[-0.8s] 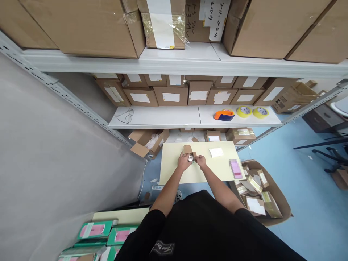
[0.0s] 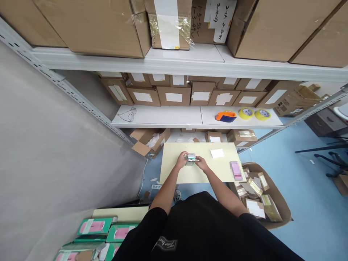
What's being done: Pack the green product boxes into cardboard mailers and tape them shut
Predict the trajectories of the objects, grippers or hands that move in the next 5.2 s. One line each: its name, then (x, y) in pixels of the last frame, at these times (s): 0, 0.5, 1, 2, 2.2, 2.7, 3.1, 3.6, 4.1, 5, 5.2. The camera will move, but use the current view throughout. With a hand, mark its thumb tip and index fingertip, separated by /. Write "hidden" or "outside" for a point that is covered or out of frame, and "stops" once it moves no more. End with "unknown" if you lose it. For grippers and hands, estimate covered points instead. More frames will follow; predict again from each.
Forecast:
green product box with white lid: (191, 159) (190, 159) (188, 157) (171, 148) stops
orange and blue tape dispenser: (226, 117) (226, 117) (226, 117) (226, 117) (226, 117) (223, 115) (219, 120) (206, 149) (220, 167) (224, 170) (224, 170)
left hand: (190, 160)/(189, 155) (190, 161)/(190, 157) (186, 157)/(185, 153) (178, 144)/(178, 139) (193, 141)/(192, 135) (211, 136)/(208, 130) (203, 139)/(200, 133) (185, 150)/(184, 148) (187, 162)/(186, 160) (184, 188)/(183, 182) (171, 204)/(168, 196)
right hand: (195, 161)/(193, 158) (194, 158)/(195, 159) (190, 157)/(189, 155) (193, 149)/(193, 146) (211, 145)/(211, 141) (225, 120)/(223, 114) (221, 124)/(222, 120) (208, 155)/(208, 153) (220, 171)/(222, 169) (206, 166)/(204, 158) (195, 173)/(192, 163)

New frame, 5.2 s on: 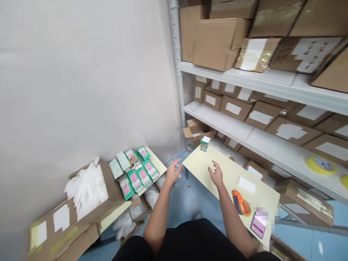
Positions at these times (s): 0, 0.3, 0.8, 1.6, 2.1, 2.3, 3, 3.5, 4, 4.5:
cardboard mailer with white labels: (54, 225) (54, 225) (54, 225) (48, 239) (61, 233) (59, 234) (5, 236) (46, 207) (133, 179) (194, 174)
left hand: (180, 165)/(182, 160) (142, 177)/(144, 170) (61, 228)/(61, 219) outside outside outside outside outside/(3, 230) (94, 207)/(107, 184) (168, 182)/(175, 168)
right hand: (209, 167)/(212, 161) (174, 166)/(178, 159) (102, 196)/(105, 185) (52, 242)/(56, 230) (72, 249)/(75, 234) (70, 249)/(73, 235) (22, 241)/(37, 227) (55, 219)/(67, 203) (143, 203)/(150, 186) (204, 208)/(213, 185)

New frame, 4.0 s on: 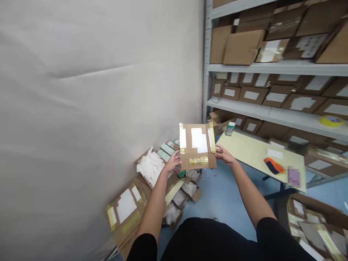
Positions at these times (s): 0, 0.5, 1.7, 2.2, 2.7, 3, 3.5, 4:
cardboard mailer with white labels: (197, 146) (240, 138) (242, 139) (250, 132) (251, 135) stops
left hand: (182, 162)/(180, 151) (223, 145)/(222, 138) (238, 139)/(237, 136) (255, 130)/(245, 126) (249, 123)/(244, 121) (247, 123)/(242, 121) (243, 125)/(244, 126) (243, 130)/(242, 128)
right hand: (215, 155)/(214, 146) (258, 154)/(258, 141) (248, 152)/(250, 148) (254, 142)/(253, 140) (258, 145)/(257, 144) (259, 143)/(262, 141) unknown

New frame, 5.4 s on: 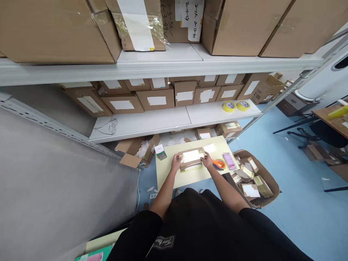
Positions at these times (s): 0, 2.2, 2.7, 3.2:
orange and blue tape dispenser: (219, 164) (216, 161) (197, 153) (197, 156)
right hand: (201, 157)/(204, 153) (216, 166)/(216, 164) (199, 160)/(199, 154) (198, 161)/(197, 157)

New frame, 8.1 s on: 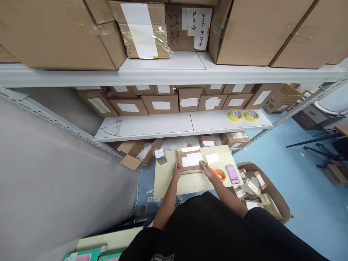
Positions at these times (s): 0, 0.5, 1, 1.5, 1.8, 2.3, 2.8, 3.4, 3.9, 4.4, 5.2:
cardboard mailer with white labels: (190, 160) (192, 156) (192, 156) (191, 155) (191, 156) (191, 161) (189, 176) (184, 228) outside outside outside
left hand: (181, 165)/(178, 161) (183, 163)/(178, 156) (180, 167)/(177, 160) (195, 166)/(194, 161) (189, 171)/(185, 162) (182, 172)/(184, 171) (189, 194)/(189, 193) (191, 252)/(189, 254) outside outside outside

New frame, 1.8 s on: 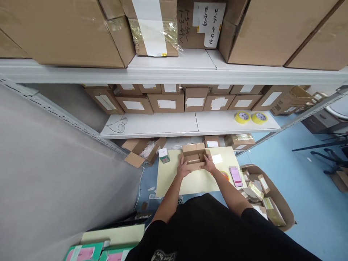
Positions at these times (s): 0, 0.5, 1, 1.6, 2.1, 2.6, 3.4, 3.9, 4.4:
cardboard mailer with white labels: (194, 157) (194, 161) (191, 176) (185, 229) outside outside outside outside outside
left hand: (192, 172)/(188, 162) (185, 172)/(187, 172) (191, 194)/(191, 193) (191, 253)/(189, 255) outside outside outside outside outside
right hand: (201, 167)/(204, 155) (202, 171)/(203, 165) (202, 179)/(199, 169) (187, 208)/(179, 201) outside outside outside outside outside

